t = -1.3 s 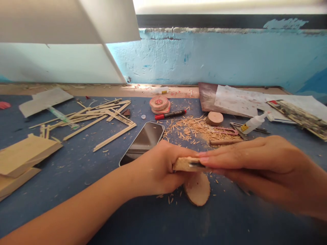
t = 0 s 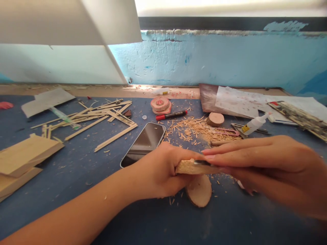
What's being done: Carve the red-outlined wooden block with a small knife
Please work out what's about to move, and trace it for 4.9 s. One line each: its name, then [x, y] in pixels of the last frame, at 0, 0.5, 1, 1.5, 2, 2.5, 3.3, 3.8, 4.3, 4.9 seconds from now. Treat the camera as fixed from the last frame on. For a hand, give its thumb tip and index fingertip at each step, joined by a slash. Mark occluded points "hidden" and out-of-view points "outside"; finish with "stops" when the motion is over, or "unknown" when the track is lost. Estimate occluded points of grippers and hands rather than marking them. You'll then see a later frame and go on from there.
red-outlined wooden block: [195, 167] [196, 166] [193, 166] [197, 166] [196, 166] [197, 165] [187, 150] [188, 155] [186, 153] [188, 156]
small carving knife: [207, 163] [212, 163] [204, 165] [215, 161] [214, 161] [214, 159] [218, 159] [215, 159] [211, 155] [215, 140]
left hand: [192, 181]/[204, 181] [190, 181]/[212, 172] [190, 178]/[206, 178] [190, 181]/[210, 173] [190, 181]/[211, 176] [195, 180]/[211, 173] [202, 158]/[187, 146] [206, 178]/[184, 139] [199, 168]/[183, 142] [201, 173]/[186, 142]
right hand: [226, 170]/[208, 165] [232, 170]/[213, 164] [221, 171]/[202, 167] [233, 166]/[217, 161] [232, 167]/[213, 161] [233, 164]/[216, 159] [226, 162]/[207, 158] [223, 161]/[198, 152] [224, 164]/[201, 146] [216, 148]/[201, 134]

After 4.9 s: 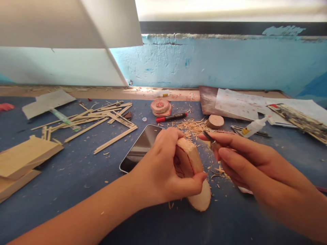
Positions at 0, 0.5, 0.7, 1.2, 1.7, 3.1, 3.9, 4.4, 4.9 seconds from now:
red-outlined wooden block: [188, 159] [189, 161] [182, 165] [176, 167] [178, 164] stops
small carving knife: [215, 144] [219, 146] [209, 163] [207, 171] [204, 167] [201, 168] [204, 166] [202, 166] [200, 167]
left hand: [200, 177]/[186, 145] [211, 191]/[187, 155] [196, 183]/[183, 169] [185, 187]/[188, 185] [189, 182]/[184, 180] [187, 184]/[187, 182] [189, 185]/[181, 183] [188, 184]/[182, 184] [189, 184]/[187, 182]
right hand: [216, 152]/[201, 138] [212, 156]/[198, 151] [217, 170]/[195, 155] [217, 181]/[192, 162] [211, 175]/[187, 165] [210, 174]/[186, 156] [211, 171]/[188, 163] [210, 172]/[186, 157] [208, 172]/[183, 158]

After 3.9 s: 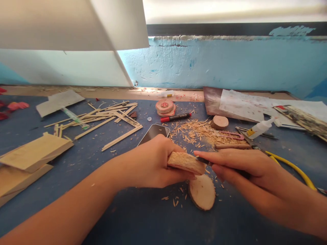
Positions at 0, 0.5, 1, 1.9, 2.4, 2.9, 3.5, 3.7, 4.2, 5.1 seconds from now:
left hand: [195, 182]/[187, 180] [194, 181]/[188, 181] [195, 181]/[193, 179] [196, 182]/[191, 180] [194, 179]/[195, 177] [193, 181]/[190, 179] stops

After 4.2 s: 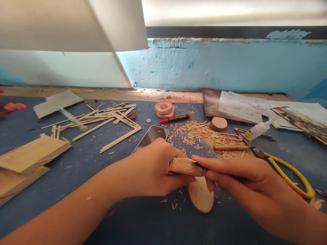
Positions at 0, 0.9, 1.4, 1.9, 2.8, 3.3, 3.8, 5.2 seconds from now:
red-outlined wooden block: [186, 167] [186, 167] [186, 167] [187, 167] [185, 170] [183, 162] [181, 158] [180, 156]
small carving knife: [206, 170] [204, 170] [205, 170] [206, 171] [202, 174] [210, 162] [212, 165] [212, 162]
left hand: [190, 181]/[188, 183] [191, 183]/[188, 184] [191, 183]/[193, 184] [191, 182]/[190, 185] [192, 184]/[184, 187] [196, 183]/[193, 176] [194, 178]/[192, 172] [194, 177]/[197, 171]
right hand: [212, 174]/[191, 163] [215, 177]/[192, 162] [214, 177]/[191, 163] [212, 176]/[193, 165] [216, 182]/[193, 164] [212, 166]/[196, 155] [216, 172]/[193, 160] [214, 165]/[196, 155]

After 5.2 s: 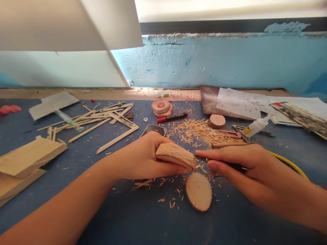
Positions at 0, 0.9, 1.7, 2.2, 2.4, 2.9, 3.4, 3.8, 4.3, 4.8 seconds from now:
red-outlined wooden block: [176, 155] [177, 156] [177, 156] [177, 157] [177, 156] [177, 158] [177, 158] [177, 156] [178, 159] [179, 161]
small carving knife: [208, 161] [206, 159] [206, 160] [209, 156] [207, 160] [208, 159] [208, 162] [206, 158] [210, 152] [205, 163]
left hand: [190, 177]/[193, 169] [192, 176]/[192, 169] [190, 177]/[188, 171] [190, 176]/[190, 172] [190, 175]/[188, 172] [190, 177]/[192, 172] [190, 177]/[191, 172] [192, 176]/[190, 171] [191, 180]/[190, 174] [191, 180]/[184, 177]
right hand: [211, 163]/[192, 154] [209, 160]/[195, 156] [214, 161]/[198, 157] [216, 159]/[201, 152] [215, 162]/[199, 156] [216, 160]/[200, 155] [212, 162]/[198, 158] [206, 160]/[194, 156] [210, 155]/[197, 147] [205, 167]/[193, 161]

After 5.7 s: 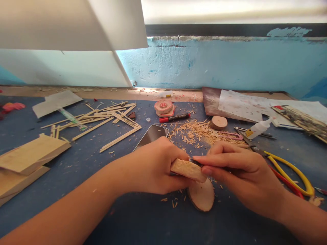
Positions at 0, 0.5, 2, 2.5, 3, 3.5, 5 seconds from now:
red-outlined wooden block: [188, 170] [182, 160] [184, 158] [181, 156] stops
small carving knife: [203, 165] [212, 164] [207, 163] [211, 161] [208, 160] stops
left hand: [192, 184]/[184, 184] [195, 180]/[188, 176] [199, 177]/[193, 175] [196, 176]/[193, 170] stops
right hand: [206, 168]/[195, 159] [218, 166]/[202, 162] [212, 166]/[198, 157] [215, 162]/[201, 158] [211, 161]/[198, 155] stops

